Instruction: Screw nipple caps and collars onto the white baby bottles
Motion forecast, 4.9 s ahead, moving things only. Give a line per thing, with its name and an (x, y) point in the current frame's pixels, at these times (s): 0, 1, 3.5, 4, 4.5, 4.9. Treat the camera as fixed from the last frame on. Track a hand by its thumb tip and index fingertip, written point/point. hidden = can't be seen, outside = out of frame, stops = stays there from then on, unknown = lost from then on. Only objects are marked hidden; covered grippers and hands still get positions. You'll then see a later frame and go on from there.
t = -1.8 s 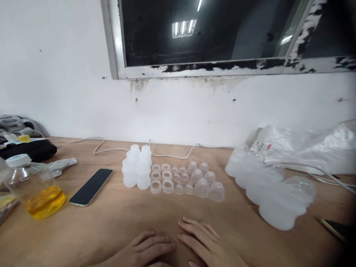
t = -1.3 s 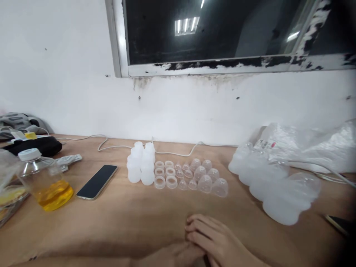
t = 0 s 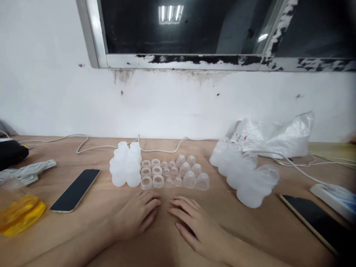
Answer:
left hand: (157, 212)/(164, 208) (160, 230)/(169, 202) outside unknown
right hand: (182, 226)/(169, 214) (178, 225)/(167, 202) (184, 230)/(169, 215) (182, 226)/(168, 213) (177, 226)/(166, 206) unknown

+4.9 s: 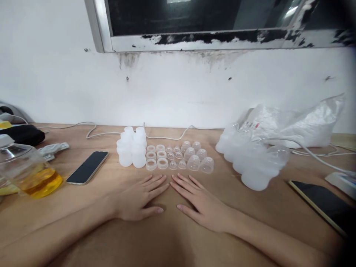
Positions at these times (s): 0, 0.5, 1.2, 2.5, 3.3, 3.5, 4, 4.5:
clear screw collar: (162, 164) (162, 164) (163, 165) (168, 170) (167, 173) (168, 174) stops
clear silicone nipple: (173, 165) (173, 165) (173, 165) (180, 169) (172, 173) stops
left hand: (162, 212)/(171, 184) (163, 213)/(171, 185) (161, 170)/(162, 164) (166, 179)/(170, 164) (168, 181)/(168, 170) (168, 181)/(169, 171) (169, 180)/(170, 168) (170, 171)/(170, 171)

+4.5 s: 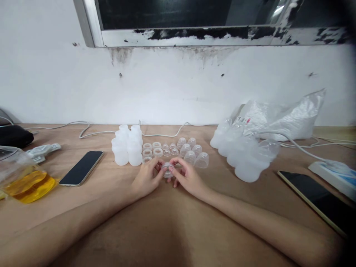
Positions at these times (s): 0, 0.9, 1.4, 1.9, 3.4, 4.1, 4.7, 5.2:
clear screw collar: (167, 171) (169, 170) (169, 166) (169, 166) (166, 165) (168, 164) (166, 164) (174, 167)
clear silicone nipple: (167, 171) (169, 170) (169, 168) (169, 169) (166, 166) (168, 166) (164, 165) (172, 164)
left hand: (166, 168)/(167, 168) (168, 165)/(168, 168) (169, 169)/(166, 165) (167, 169)/(165, 167) (168, 159)/(165, 163) (167, 165)/(163, 164) (160, 164)/(161, 164) (149, 152)/(144, 136)
right hand: (169, 168)/(170, 167) (169, 167)/(170, 166) (169, 168)/(174, 165) (170, 169)/(172, 167) (166, 159)/(169, 161) (167, 165)/(172, 162) (169, 161)/(169, 159) (176, 166)/(173, 155)

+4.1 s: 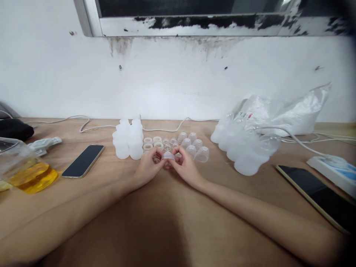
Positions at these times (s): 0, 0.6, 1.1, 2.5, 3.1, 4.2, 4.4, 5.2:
clear screw collar: (169, 157) (166, 158) (175, 161) (183, 156) (179, 159) (175, 163) stops
clear silicone nipple: (168, 159) (165, 158) (172, 158) (188, 157) (184, 159) (181, 162) stops
white baby bottle: (136, 146) (136, 146) (136, 146) (152, 161) (157, 163) (159, 164) stops
left hand: (167, 159)/(163, 158) (160, 158)/(161, 157) (150, 145)/(144, 130) (153, 152)/(156, 145) (161, 166)/(156, 156) (158, 167)/(161, 153) (160, 173)/(160, 161) (160, 174)/(160, 157)
right hand: (167, 159)/(172, 156) (169, 154)/(169, 153) (176, 159)/(174, 149) (186, 160)/(185, 150) (182, 164)/(180, 152) (177, 168)/(176, 158) stops

